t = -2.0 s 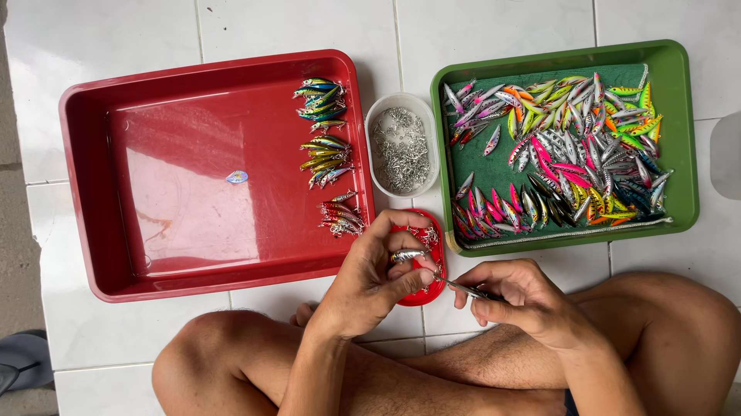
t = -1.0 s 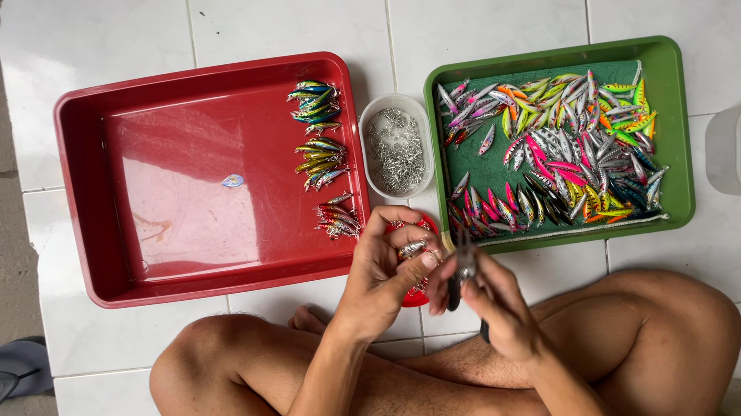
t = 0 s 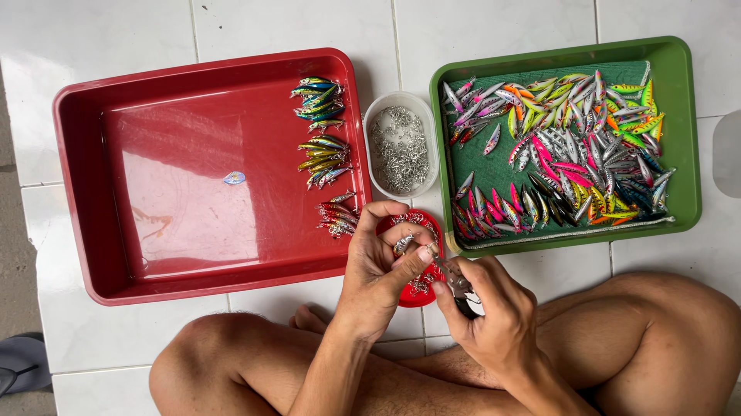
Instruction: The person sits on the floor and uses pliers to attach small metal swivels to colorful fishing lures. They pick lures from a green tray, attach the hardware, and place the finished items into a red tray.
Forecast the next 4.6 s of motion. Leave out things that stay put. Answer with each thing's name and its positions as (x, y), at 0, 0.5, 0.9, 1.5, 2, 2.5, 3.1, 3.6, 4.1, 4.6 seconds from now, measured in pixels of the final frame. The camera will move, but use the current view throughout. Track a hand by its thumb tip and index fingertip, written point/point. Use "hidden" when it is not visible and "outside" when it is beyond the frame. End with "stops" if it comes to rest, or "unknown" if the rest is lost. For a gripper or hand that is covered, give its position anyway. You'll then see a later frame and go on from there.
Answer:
black-handled pliers: (460, 288) (457, 285) (458, 302) (451, 290) (447, 291) (446, 291) (447, 291) (467, 266) (459, 270) (442, 271)
silver fishing lure: (403, 243) (404, 242) (407, 244) (406, 242) (409, 244) (410, 244) (409, 244) (405, 228) (410, 224) (421, 228)
left hand: (432, 254)/(404, 217) (431, 249)/(403, 219) (431, 254)/(404, 221) (430, 248)/(401, 226) (431, 253)/(404, 229) (431, 253)/(406, 229) (431, 251)/(403, 229) (405, 234)/(414, 222) (416, 242)/(409, 233) (426, 246)/(427, 236)
right hand: (439, 283)/(452, 263) (442, 284)/(451, 268) (468, 294)/(433, 312) (451, 292)/(431, 300) (451, 294)/(428, 304) (451, 293)/(428, 305) (453, 292)/(427, 301) (473, 251)/(447, 264) (464, 256)/(439, 266) (439, 273)/(422, 281)

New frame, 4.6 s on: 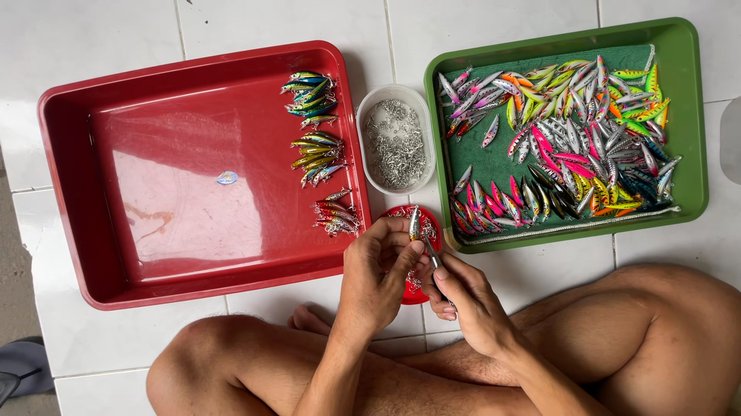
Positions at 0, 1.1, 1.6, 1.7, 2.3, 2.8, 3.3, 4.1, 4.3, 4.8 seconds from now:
black-handled pliers: (438, 268) (449, 281) (443, 265) (442, 257) (451, 280) (451, 285) (452, 284) (434, 262) (443, 282) (452, 275)
silver fishing lure: (415, 224) (415, 223) (421, 224) (420, 220) (423, 223) (421, 226) (423, 225) (414, 231) (405, 219) (375, 224)
left hand: (420, 243)/(421, 232) (415, 239)/(420, 231) (422, 239)/(428, 231) (421, 240)/(424, 229) (425, 242)/(421, 243) (425, 243)/(423, 229) (423, 242)/(426, 231) (417, 244)/(418, 242) (409, 240)/(407, 230) (377, 240)/(374, 238)
right hand: (434, 270)/(418, 278) (454, 260)/(427, 285) (454, 264)/(437, 284) (442, 267)/(442, 275) (452, 268)/(434, 278) (448, 267)/(441, 294) (450, 268)/(440, 293) (435, 266)/(420, 269) (442, 268)/(423, 289) (451, 258)/(425, 273)

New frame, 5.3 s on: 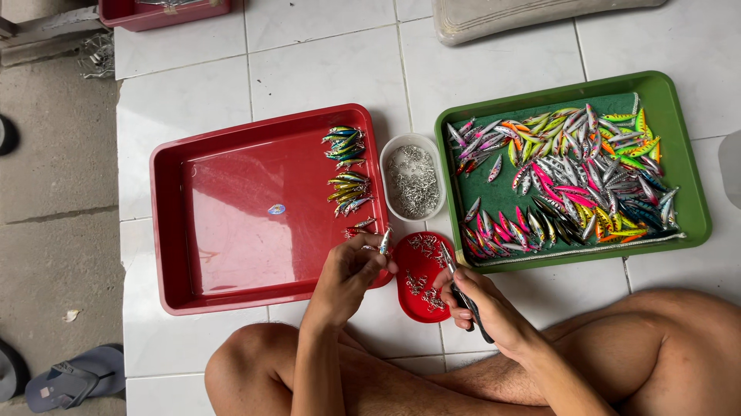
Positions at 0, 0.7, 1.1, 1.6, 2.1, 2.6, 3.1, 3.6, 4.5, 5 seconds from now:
black-handled pliers: (460, 289) (442, 304) (443, 301) (449, 296) (478, 270) (486, 157) (483, 194) (476, 285) (474, 303) (492, 291)
silver fishing lure: (384, 243) (396, 251) (349, 232) hidden hidden hidden hidden hidden hidden hidden
silver fishing lure: hidden hidden hidden hidden hidden hidden hidden (426, 238) (408, 256) (413, 254)
left hand: (382, 255)/(386, 251) (393, 267)/(402, 261) (351, 253)/(350, 237) (340, 234)/(351, 220) (341, 241)/(359, 219) (356, 233)/(365, 228) (402, 224)/(409, 218) (425, 246)/(431, 237) (422, 259)/(423, 272) (434, 262)/(441, 267)
right hand: (454, 275)/(436, 289) (433, 292)/(422, 313) (436, 290)/(423, 308) (443, 281)/(426, 299) (473, 262)/(454, 267) (475, 164)/(489, 149) (467, 215)/(475, 203) (458, 311)/(461, 271) (473, 328)/(450, 292) (501, 317)/(471, 280)

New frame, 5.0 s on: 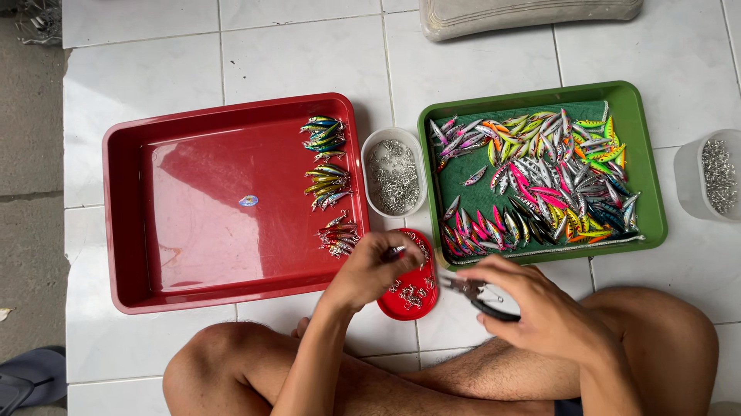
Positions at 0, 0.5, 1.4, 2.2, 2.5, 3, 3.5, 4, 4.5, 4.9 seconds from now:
black-handled pliers: (472, 290) (471, 252) (485, 254) (458, 270) (439, 280) (441, 286) (458, 287) (470, 296) (471, 295) (453, 286)
small metal swivel: hidden (444, 249) (444, 258) (429, 246) (427, 248) (428, 249) (423, 263) (430, 282) (434, 283) (426, 248)
left hand: (415, 260)/(423, 266) (439, 247)/(444, 245) (449, 260)/(449, 251) (427, 247)/(427, 246) (426, 248)/(427, 246) (429, 253)/(429, 250) (421, 251)/(432, 261) (431, 277)/(439, 274) (433, 277)/(437, 262) (422, 248)/(422, 227)
right hand: (480, 317)/(452, 279) (440, 266)/(453, 251) (450, 263)/(461, 252) (465, 278)/(434, 283) (445, 281)/(419, 295) (449, 282)/(419, 296) (449, 289)/(432, 273) (458, 304)/(450, 275) (460, 306)/(455, 272) (456, 285)/(428, 287)

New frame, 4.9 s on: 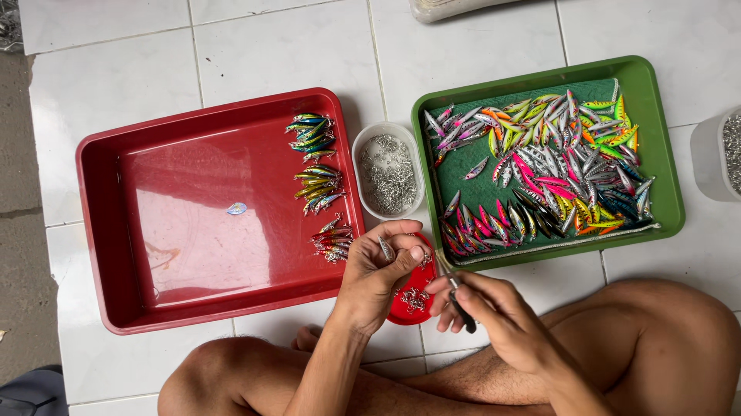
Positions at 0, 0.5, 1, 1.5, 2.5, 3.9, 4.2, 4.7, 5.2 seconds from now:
black-handled pliers: (455, 291) (445, 304) (456, 287) (446, 304) stops
right hand: (459, 290)/(429, 292) (450, 289)/(415, 307) (446, 289)/(439, 264) (452, 289)/(417, 306) (448, 289)/(415, 300) (448, 288)/(413, 302) stops

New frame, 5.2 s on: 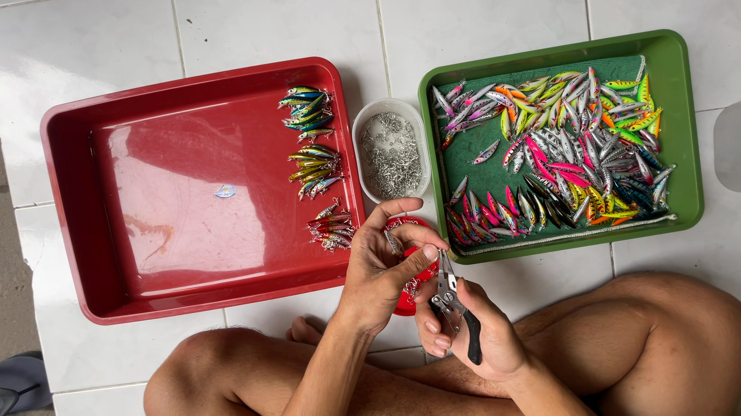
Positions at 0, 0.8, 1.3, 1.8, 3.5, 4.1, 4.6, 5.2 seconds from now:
black-handled pliers: (449, 299) (449, 293) (453, 261) (450, 268) (459, 265) (442, 281) (443, 286) (442, 277)
left hand: (435, 249)/(420, 207) (423, 232)/(422, 222) (414, 235)/(421, 232) (424, 240)/(423, 248) (419, 251)/(418, 256) (410, 250)/(413, 253) (411, 247)/(413, 255) (378, 240)/(389, 231)
right hand: (460, 285)/(419, 302) (449, 273)/(436, 300) (460, 265)/(432, 271) (451, 266)/(429, 274) (449, 281)/(441, 255) (446, 271)/(436, 268) (445, 266)/(433, 270) (436, 285)/(440, 271)

